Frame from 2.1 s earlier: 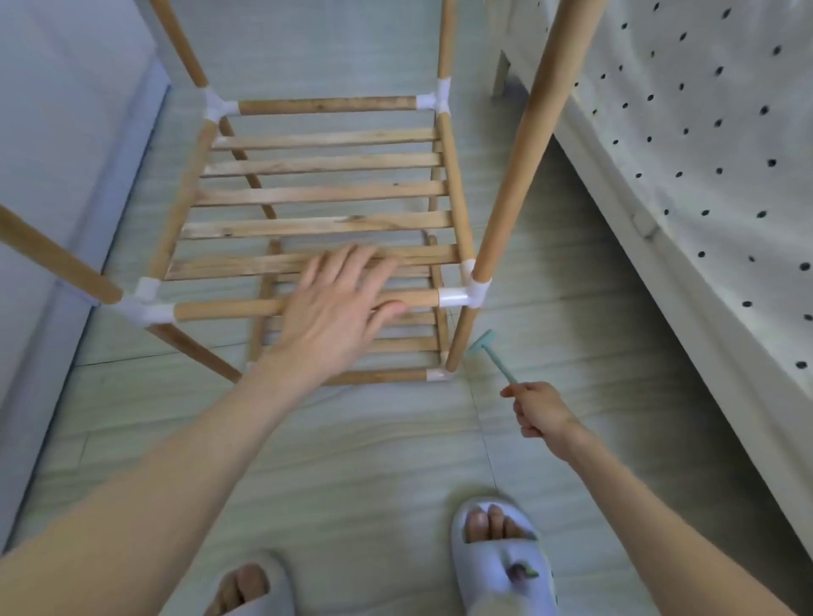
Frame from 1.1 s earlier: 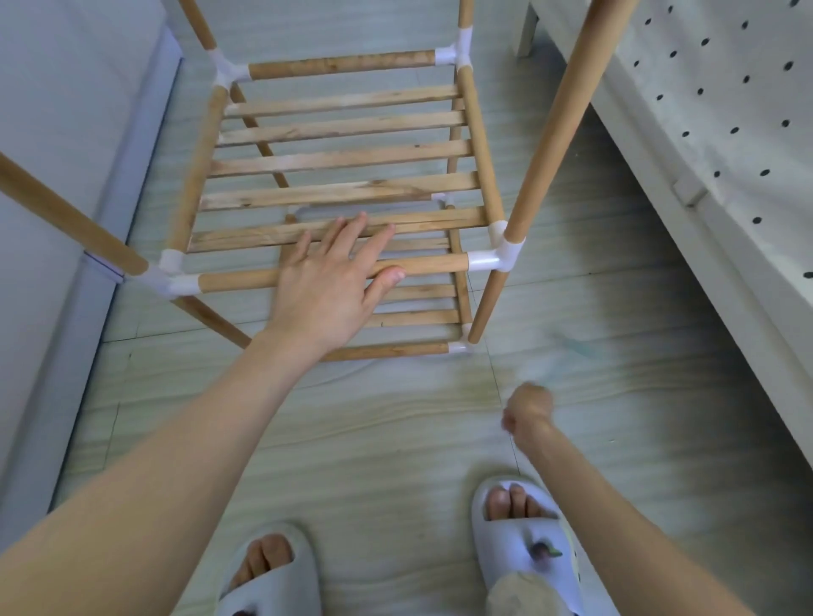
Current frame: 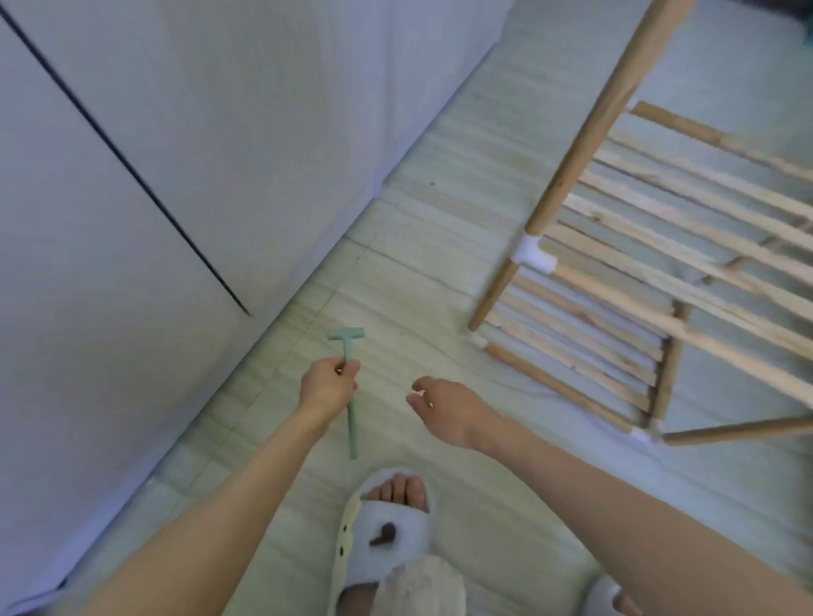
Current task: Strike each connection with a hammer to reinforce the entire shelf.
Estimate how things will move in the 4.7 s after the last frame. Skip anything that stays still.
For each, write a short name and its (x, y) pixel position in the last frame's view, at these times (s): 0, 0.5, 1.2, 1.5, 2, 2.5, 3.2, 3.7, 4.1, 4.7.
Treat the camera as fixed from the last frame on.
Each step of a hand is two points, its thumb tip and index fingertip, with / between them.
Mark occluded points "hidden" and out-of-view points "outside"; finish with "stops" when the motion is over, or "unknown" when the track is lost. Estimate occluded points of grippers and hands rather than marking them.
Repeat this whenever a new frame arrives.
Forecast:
three-tier wooden shelf: (680, 248) (680, 248) (680, 248) (722, 198) (658, 207) (667, 237) (647, 287) (630, 324) (603, 292) (573, 182)
small teal hammer: (349, 387) (270, 393) stops
wooden rod: (644, 38) (644, 38) (644, 38) (677, 2) outside outside hidden hidden hidden hidden
left hand: (351, 360)/(357, 373) (275, 392)/(266, 385) (514, 199)/(532, 185) outside outside outside outside outside outside outside
right hand: (407, 390)/(414, 390) (441, 427)/(431, 391) outside/(806, 287) unknown

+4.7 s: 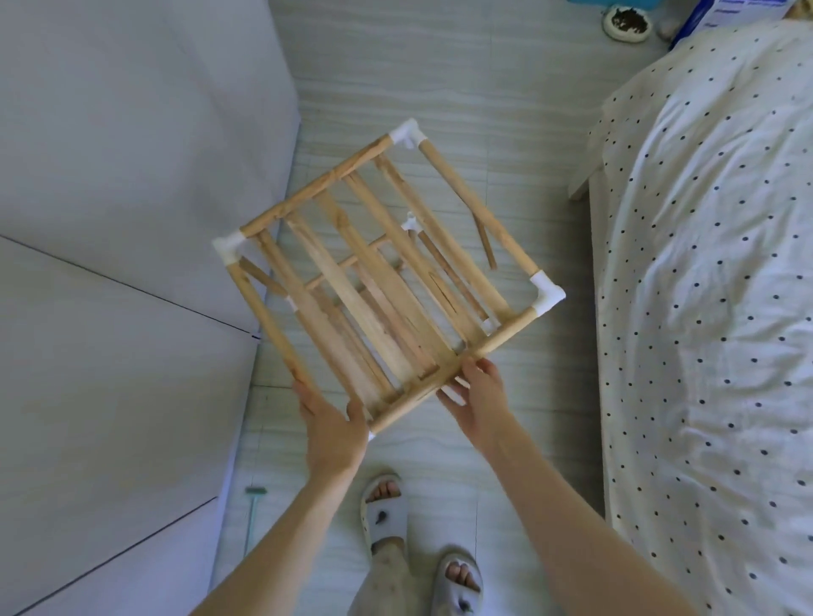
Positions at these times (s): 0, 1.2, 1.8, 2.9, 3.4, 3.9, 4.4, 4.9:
three-tier wooden shelf: (387, 286) (374, 237) (321, 259) (321, 259) (321, 259) (321, 259) (332, 229) (328, 238)
wooden rod: (484, 238) (484, 238) (484, 238) (494, 255) (505, 290) (504, 322) (460, 327) (432, 331)
left hand: (348, 399)/(290, 377) (282, 298)/(267, 269) (465, 381)/(466, 358) (482, 333)/(472, 303) (481, 332)/(472, 303) (470, 371)/(465, 364) (445, 357)/(444, 345) (393, 356)/(400, 356)
right hand: (461, 356)/(458, 352) (449, 312)/(449, 312) (546, 319)/(535, 321) (494, 261)/(492, 255) (493, 291)/(493, 294) (480, 318)/(477, 325) (438, 326)/(436, 334) (405, 337)/(405, 344)

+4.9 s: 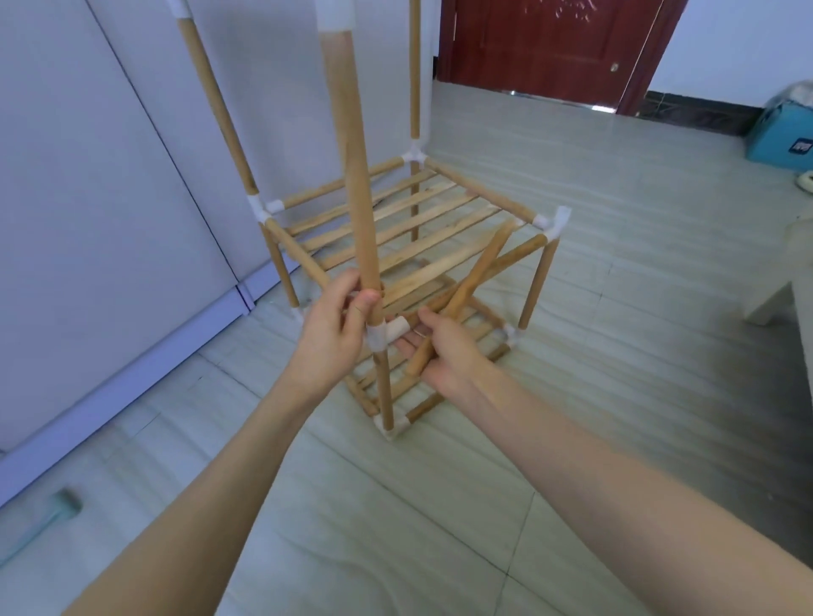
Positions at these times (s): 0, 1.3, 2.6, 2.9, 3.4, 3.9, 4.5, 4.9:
three-tier wooden shelf: (387, 229) (382, 214) (397, 219) (417, 175) (468, 152) (474, 153) (455, 183) (406, 176)
wooden rod: (461, 298) (683, 180) (587, 161) (589, 158) (585, 155) (579, 160) (578, 174) (567, 188)
left hand: (368, 288)/(379, 296) (445, 284)/(444, 244) (418, 295)/(434, 282) (537, 100)/(552, 96) outside outside outside outside
right hand: (412, 312)/(406, 317) (601, 198)/(595, 207) (542, 212)/(545, 232) (548, 191)/(549, 213) (587, 78)/(569, 106) (582, 73)/(575, 102) (608, 46)/(588, 60) (583, 7)/outside

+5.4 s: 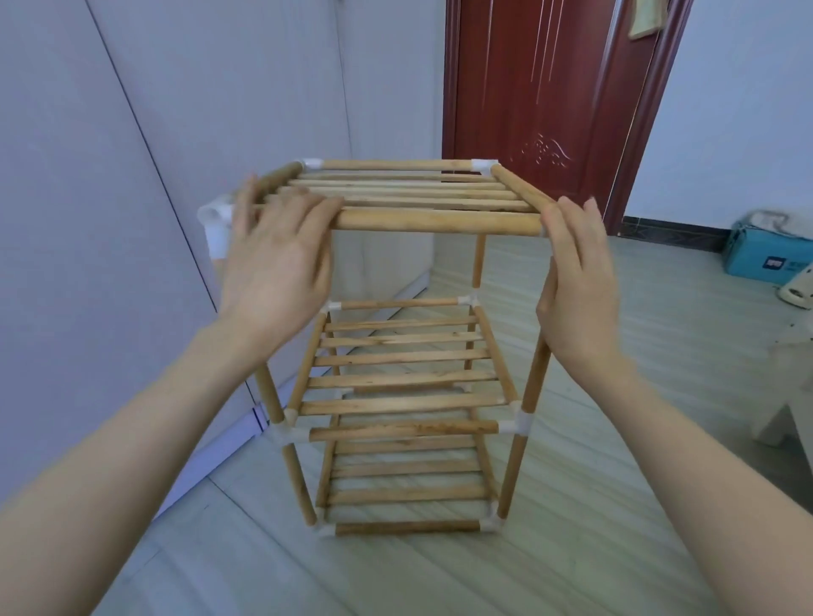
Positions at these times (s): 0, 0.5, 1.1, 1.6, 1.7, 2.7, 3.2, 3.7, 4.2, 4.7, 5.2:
small teal hammer: hidden hidden hidden hidden hidden hidden hidden outside outside (95, 593) (189, 305)
wooden rod: (542, 345) (555, 303) (558, 315) (552, 307) (555, 299) (557, 315) (549, 284) (537, 292) stops
left hand: (314, 231)/(328, 200) (244, 209)/(265, 189) (243, 227)/(257, 191) (237, 235)/(249, 183) (242, 240)/(237, 179) (258, 217)/(295, 242) (292, 247)/(305, 211) (188, 541)/(196, 502) outside (155, 558)/(154, 551) (301, 357)/(303, 333)
right hand: (570, 262)/(554, 204) (412, 231)/(402, 179) (348, 230)/(352, 195) (265, 216)/(248, 190) (263, 207)/(248, 179) (244, 254)/(245, 238) (315, 200)/(318, 244) (224, 501)/(207, 460) outside outside (377, 304)/(363, 328)

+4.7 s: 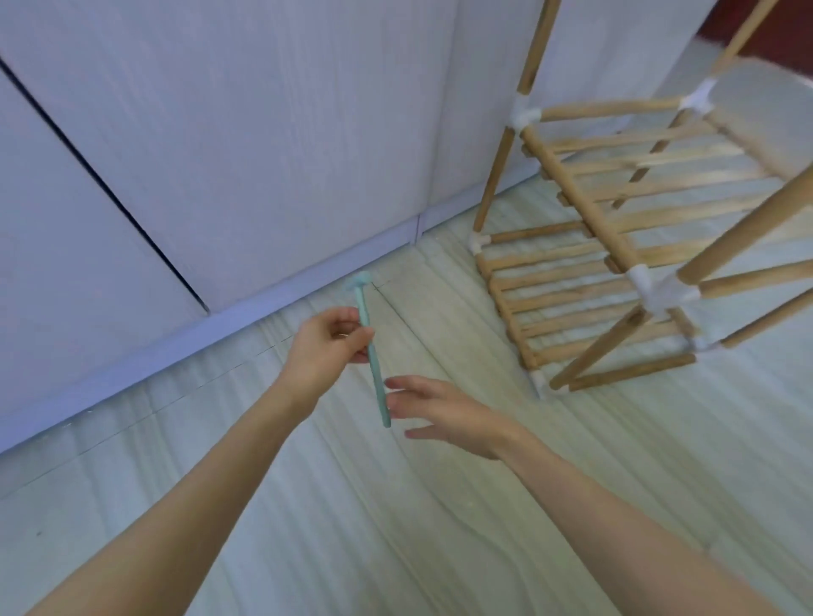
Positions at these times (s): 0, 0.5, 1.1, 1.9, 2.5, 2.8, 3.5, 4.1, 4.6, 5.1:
three-tier wooden shelf: (648, 197) (648, 197) (676, 186) (690, 188) (714, 181) (731, 185) (752, 184) (803, 173) outside outside
left hand: (367, 329)/(371, 323) outside outside outside outside outside outside outside outside (651, 68)/(641, 44)
right hand: (384, 400)/(378, 388) outside unknown

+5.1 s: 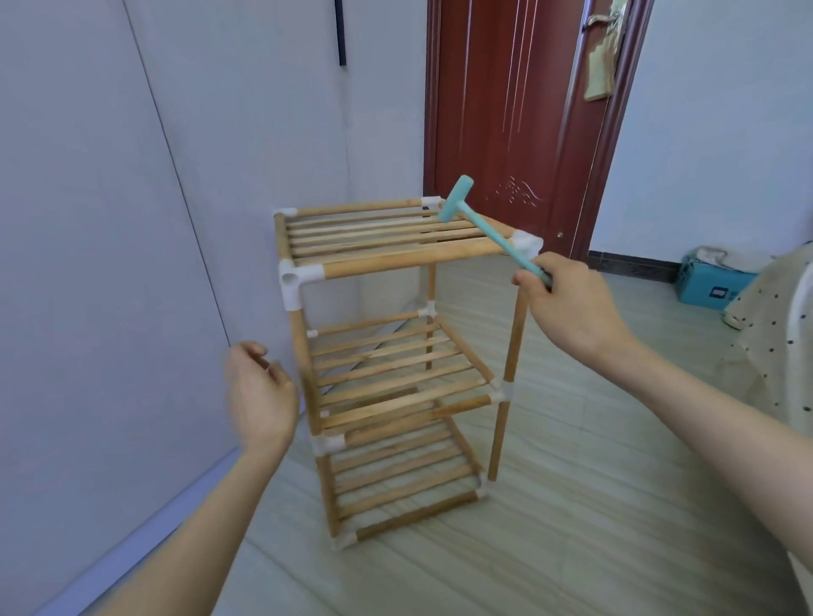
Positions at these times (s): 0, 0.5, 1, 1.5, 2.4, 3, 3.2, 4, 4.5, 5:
three-tier wooden shelf: (400, 362) (408, 367) (408, 363) (406, 367) (407, 364) (409, 362) (411, 360) (417, 364) (445, 374) (456, 365)
small teal hammer: (499, 239) (576, 208) (573, 236) (574, 242) (567, 260) (585, 235) (552, 233) (457, 220) (579, 214) (536, 213)
wooden rod: (517, 328) (528, 321) (529, 321) (529, 324) (531, 324) (527, 322) (530, 318) (540, 284) (534, 260) (484, 254)
left hand: (277, 361)/(268, 353) (428, 301)/(431, 237) (418, 311)/(430, 245) (426, 315)/(430, 250) (429, 316)/(429, 254) (433, 310)/(434, 246) (414, 285)/(427, 237) (393, 285)/(403, 268) (502, 281)/(509, 266) (370, 307)/(371, 263)
right hand: (520, 263)/(517, 273) (600, 219)/(597, 245) (618, 229)/(618, 237) (618, 243)/(611, 259) (618, 249)/(612, 257) (626, 268)/(620, 267) (570, 266)/(563, 275) (468, 252)/(461, 252) (589, 239)/(580, 247) (552, 246)/(552, 254)

